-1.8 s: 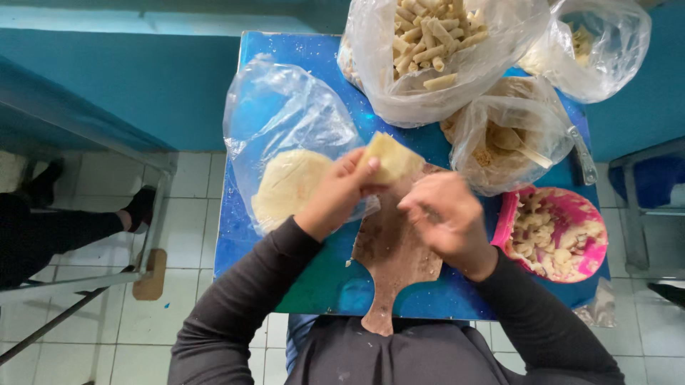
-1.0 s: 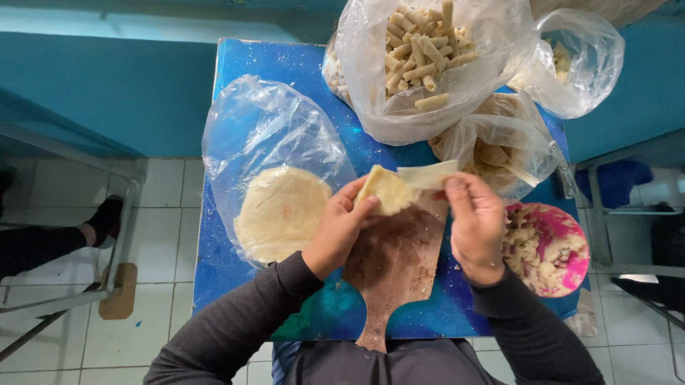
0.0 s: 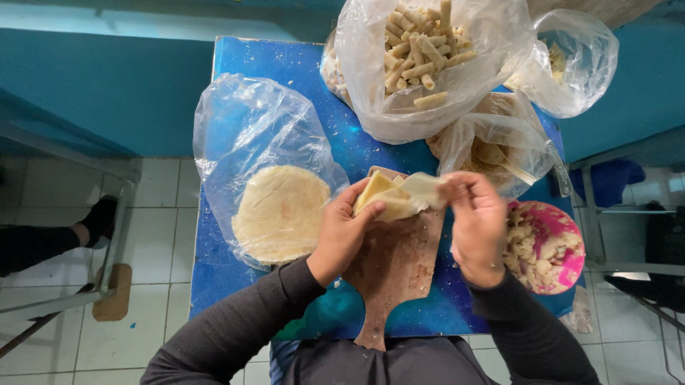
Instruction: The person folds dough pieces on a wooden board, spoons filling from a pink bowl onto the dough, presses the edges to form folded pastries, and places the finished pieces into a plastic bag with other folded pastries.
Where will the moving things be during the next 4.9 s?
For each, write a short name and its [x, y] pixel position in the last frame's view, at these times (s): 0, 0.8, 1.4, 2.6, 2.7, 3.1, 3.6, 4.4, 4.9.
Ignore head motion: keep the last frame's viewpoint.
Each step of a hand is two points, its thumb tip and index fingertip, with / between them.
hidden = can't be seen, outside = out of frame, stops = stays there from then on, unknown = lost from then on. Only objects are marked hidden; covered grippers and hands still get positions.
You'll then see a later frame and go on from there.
stack of cut dough wrappers: [382, 197] [363, 181] [393, 200] [402, 208] [403, 207] [401, 209] [365, 182] [403, 209] [403, 210]
thin dough wrapper: [425, 190] [395, 201] hidden hidden hidden hidden hidden hidden hidden
left hand: [381, 203]/[378, 178] [352, 189]/[352, 166] [377, 207]/[388, 184] [383, 228]/[397, 193] [385, 231]/[398, 192] [395, 230]/[397, 193] [359, 198]/[355, 164] [380, 218]/[396, 195] [389, 233]/[398, 194]
right hand: [449, 181]/[443, 177] [398, 234]/[399, 220] [412, 213]/[409, 204] [404, 228]/[409, 215] [404, 230]/[409, 216] [416, 222]/[414, 217] [427, 216]/[429, 210] [406, 234]/[410, 219] [407, 235]/[408, 225]

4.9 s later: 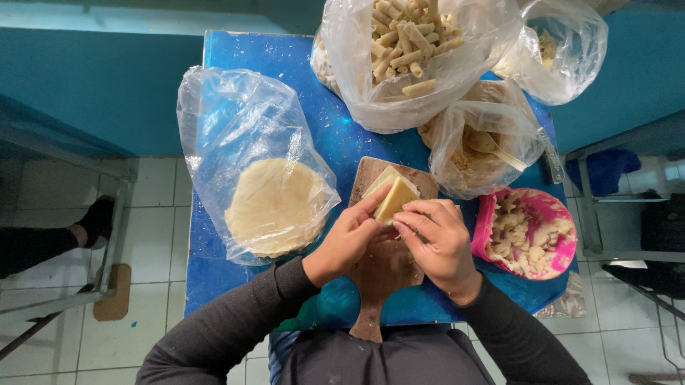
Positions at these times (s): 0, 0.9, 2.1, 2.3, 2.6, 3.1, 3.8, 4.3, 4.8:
stack of cut dough wrappers: [396, 200] [370, 178] [394, 209] [382, 194] [366, 181] [399, 207] [393, 207] [364, 181] [384, 195]
thin dough wrapper: hidden hidden [417, 212] [447, 195] [394, 221] hidden hidden hidden hidden
thin dough wrapper: hidden hidden hidden hidden hidden hidden [417, 216] [394, 227] [391, 237]
left hand: [382, 223]/[392, 184] [361, 193]/[361, 161] [389, 225]/[398, 189] [370, 207]/[374, 172] [359, 193]/[355, 160] [389, 225]/[393, 190] [388, 226]/[391, 186] [360, 191]/[354, 161] [364, 199]/[374, 172]
right hand: [399, 225]/[400, 214] [428, 214]/[430, 207] [436, 210]/[428, 205] [465, 203]/[459, 197] [408, 241]/[409, 233] [406, 235]/[412, 222] [434, 218]/[427, 213] [410, 251]/[411, 243] [403, 254]/[409, 240]

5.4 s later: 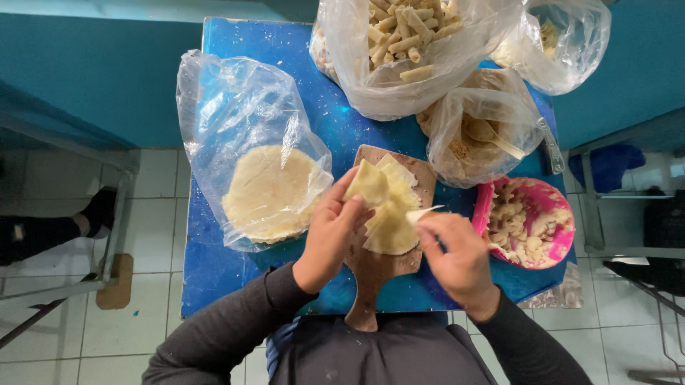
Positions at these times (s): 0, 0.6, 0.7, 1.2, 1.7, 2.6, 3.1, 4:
stack of cut dough wrappers: [368, 185] [361, 218] [365, 222] [367, 234] [350, 234] [359, 237] [381, 246] [328, 243]
thin dough wrapper: [421, 216] [393, 242] [395, 243] hidden hidden hidden hidden hidden
thin dough wrapper: hidden hidden hidden [434, 220] [387, 250] hidden hidden hidden
left hand: [360, 198]/[362, 169] [351, 231]/[351, 200] [360, 236]/[359, 205] [361, 244]/[364, 224] [330, 235]/[344, 223] [332, 238]/[352, 224] [373, 270]/[378, 231] [317, 244]/[328, 232]
right hand: [421, 233]/[423, 222] [395, 273]/[399, 256] [393, 275]/[404, 252] [442, 229]/[440, 225] [387, 274]/[392, 253] [403, 244]/[409, 243] [391, 259]/[393, 252] [408, 257]/[412, 252]

